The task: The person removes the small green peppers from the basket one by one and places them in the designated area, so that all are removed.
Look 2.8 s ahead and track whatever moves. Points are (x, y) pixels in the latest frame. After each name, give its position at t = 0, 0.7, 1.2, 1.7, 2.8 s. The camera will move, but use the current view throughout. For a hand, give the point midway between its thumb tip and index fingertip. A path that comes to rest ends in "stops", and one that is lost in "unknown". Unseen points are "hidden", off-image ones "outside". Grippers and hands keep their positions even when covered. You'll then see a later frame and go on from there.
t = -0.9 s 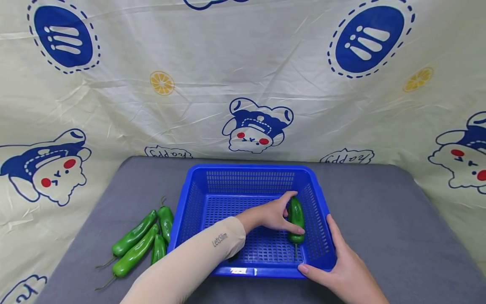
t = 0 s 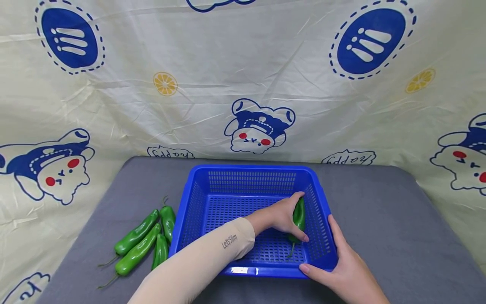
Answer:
small green pepper: (299, 218) (294, 201) (262, 188) (154, 198) (149, 253)
left hand: (314, 212) (313, 198) (284, 185) (183, 189) (174, 243)

